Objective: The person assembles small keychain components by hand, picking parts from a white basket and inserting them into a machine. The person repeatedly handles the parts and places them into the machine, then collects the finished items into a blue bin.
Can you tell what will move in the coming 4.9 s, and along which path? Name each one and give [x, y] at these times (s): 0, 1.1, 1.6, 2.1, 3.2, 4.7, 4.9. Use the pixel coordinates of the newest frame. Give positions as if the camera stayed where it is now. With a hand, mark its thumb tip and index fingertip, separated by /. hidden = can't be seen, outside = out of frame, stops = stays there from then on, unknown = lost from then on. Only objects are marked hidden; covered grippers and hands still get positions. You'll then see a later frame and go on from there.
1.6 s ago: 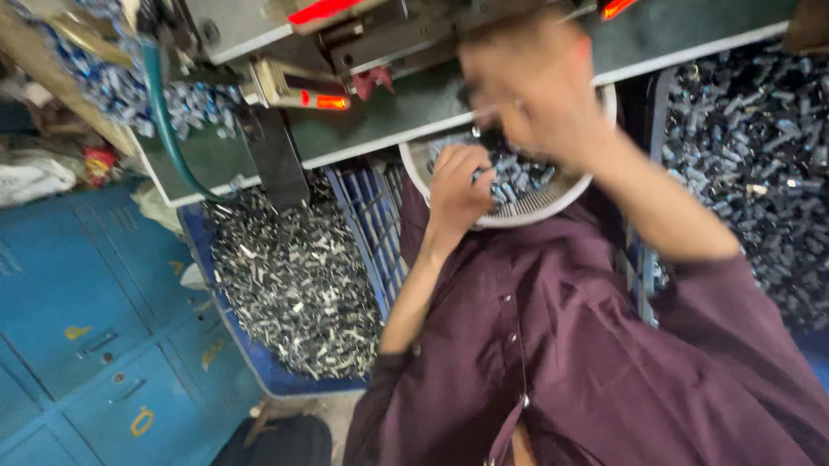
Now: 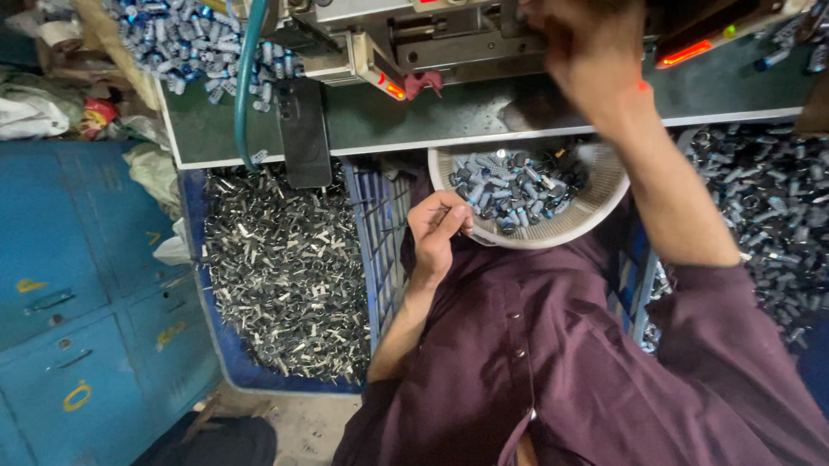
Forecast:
small grey-blue cylindrical part: hidden hidden hidden hidden hidden [533, 187] [550, 165]
left hand: [460, 209]/[467, 211] [446, 235]/[444, 217] [506, 205]/[505, 188] [522, 195]/[533, 185] [494, 199]/[490, 191] [513, 200]/[512, 187] [488, 215]/[486, 207]
right hand: [555, 37]/[542, 29] [516, 188]/[533, 166] unknown

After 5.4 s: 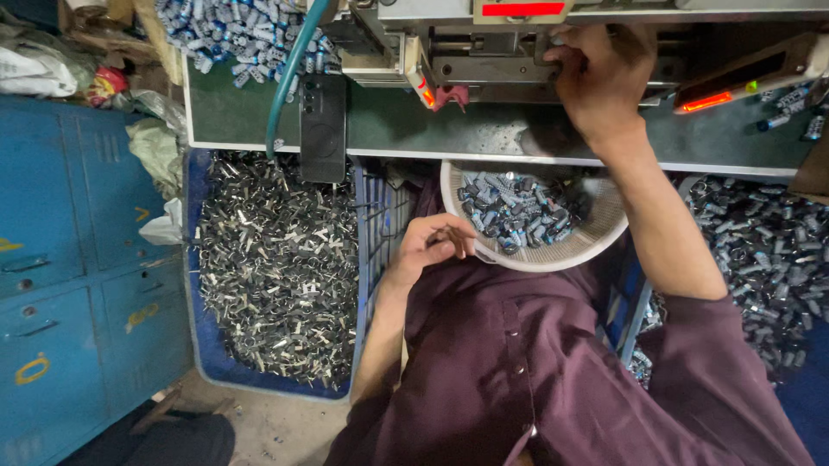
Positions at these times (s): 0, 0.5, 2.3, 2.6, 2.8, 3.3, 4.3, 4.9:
left hand: [452, 247]/[471, 236] [495, 206]/[502, 198] [518, 200]/[516, 183] [503, 197]/[512, 186] [498, 226]/[511, 215] [512, 219]/[521, 211] [453, 217]/[468, 227] [494, 221]/[491, 208]
right hand: [570, 40]/[566, 36] [555, 190]/[554, 186] unknown

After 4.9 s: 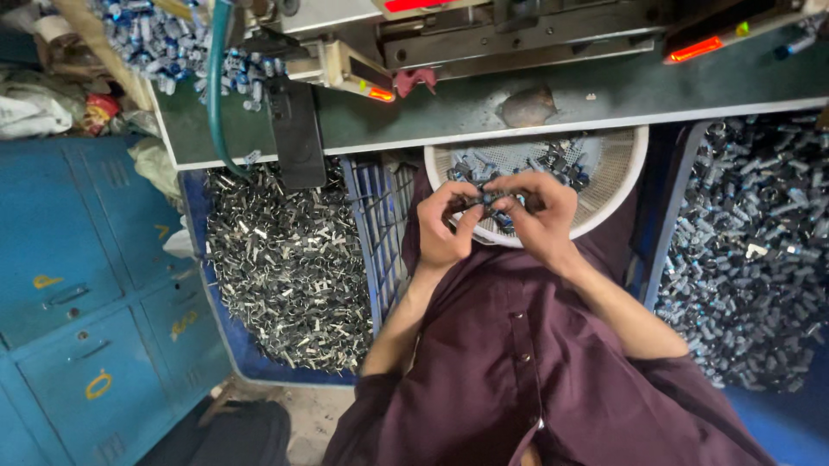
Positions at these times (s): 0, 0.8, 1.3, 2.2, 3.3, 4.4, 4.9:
left hand: [483, 204]/[477, 191] [481, 217]/[478, 198] [536, 180]/[544, 173] [516, 199]/[513, 189] [518, 198]/[527, 186] [496, 212]/[512, 205] [464, 198]/[489, 211]
right hand: [499, 196]/[506, 186] [561, 75]/[572, 54] unknown

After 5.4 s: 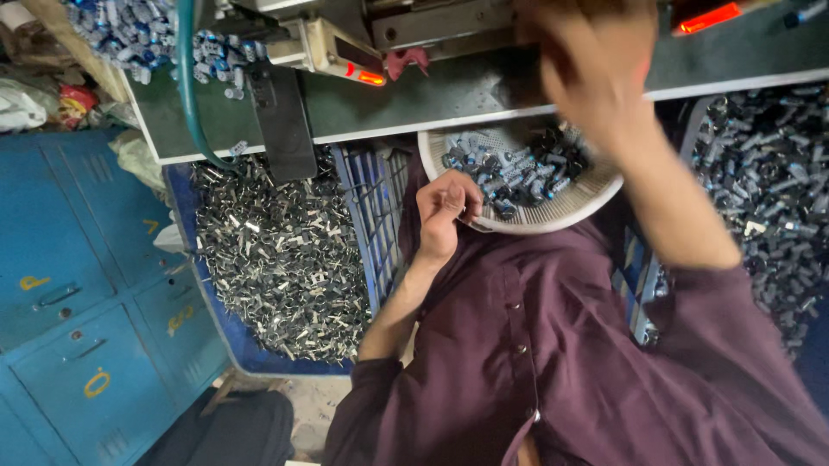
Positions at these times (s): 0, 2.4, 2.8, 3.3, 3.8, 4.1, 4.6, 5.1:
white plastic mesh basket: [525, 163] [525, 163] [525, 163] [525, 163] [527, 164] [517, 154] [514, 135] [521, 120]
small grey-blue cylindrical part: hidden [472, 188] [498, 180] [511, 167] hidden hidden hidden hidden
left hand: [452, 183]/[474, 201] [485, 196]/[478, 180] [488, 190]/[482, 176] [451, 230]/[457, 219] [493, 246]/[504, 223] [481, 224]/[498, 206] [502, 232]/[516, 222] [525, 220]/[531, 213]

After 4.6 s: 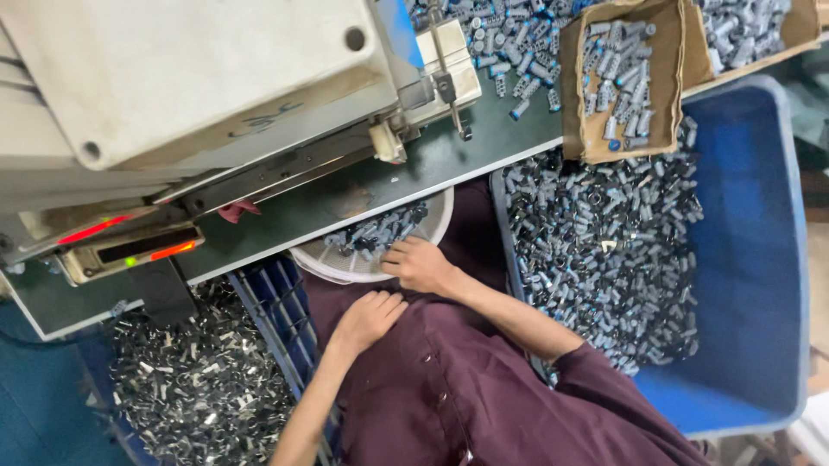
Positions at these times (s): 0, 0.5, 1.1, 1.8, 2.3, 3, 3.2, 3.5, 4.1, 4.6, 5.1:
white plastic mesh basket: [373, 227] [367, 217] [369, 217] [382, 248] [396, 238] [388, 245] stops
small grey-blue cylindrical part: hidden hidden hidden hidden hidden [377, 259] [363, 272] [371, 270] [370, 272] [363, 209] hidden
left hand: [394, 310]/[405, 297] [423, 288]/[428, 280] [427, 279]/[434, 271] [354, 300]/[351, 289] [375, 277]/[365, 271] [365, 268]/[363, 257] [347, 270]/[340, 264] [351, 277]/[344, 271] [348, 286]/[349, 279] [315, 286]/[327, 282] [309, 298]/[332, 300]
right hand: [398, 273]/[387, 265] [389, 262]/[375, 253] [397, 258]/[380, 254] [432, 296]/[408, 291] [412, 201]/[426, 198] [386, 259]/[396, 240] [374, 281]/[381, 259] [381, 271]/[388, 257] [379, 274]/[395, 263] [367, 220]/[389, 213] [355, 157]/[348, 156]

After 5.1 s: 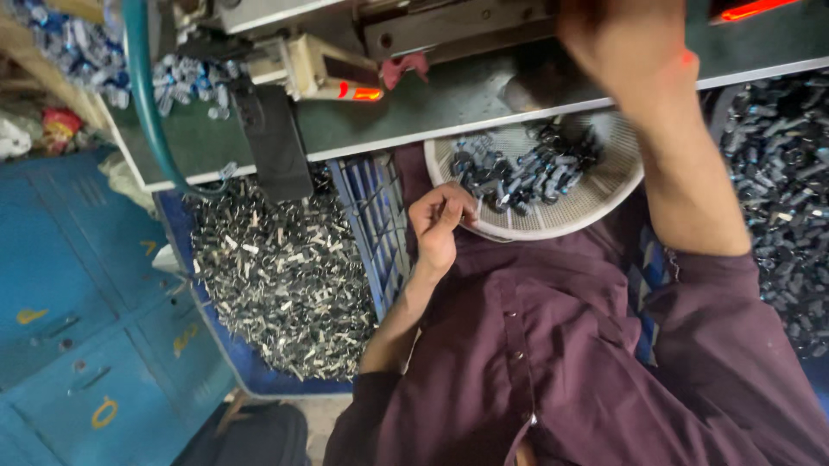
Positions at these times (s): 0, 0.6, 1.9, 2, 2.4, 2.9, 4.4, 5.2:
tangled bunch of keychain parts: hidden hidden hidden hidden hidden hidden [522, 184] [556, 167]
left hand: [453, 204]/[469, 212] [509, 193]/[506, 182] [480, 147]/[493, 122] [477, 138]/[482, 125] [482, 136]/[492, 120] [489, 163]/[504, 139] [506, 175]/[542, 160] [545, 166]/[550, 149]
right hand: [585, 21]/[577, 17] [532, 189]/[534, 180] unknown

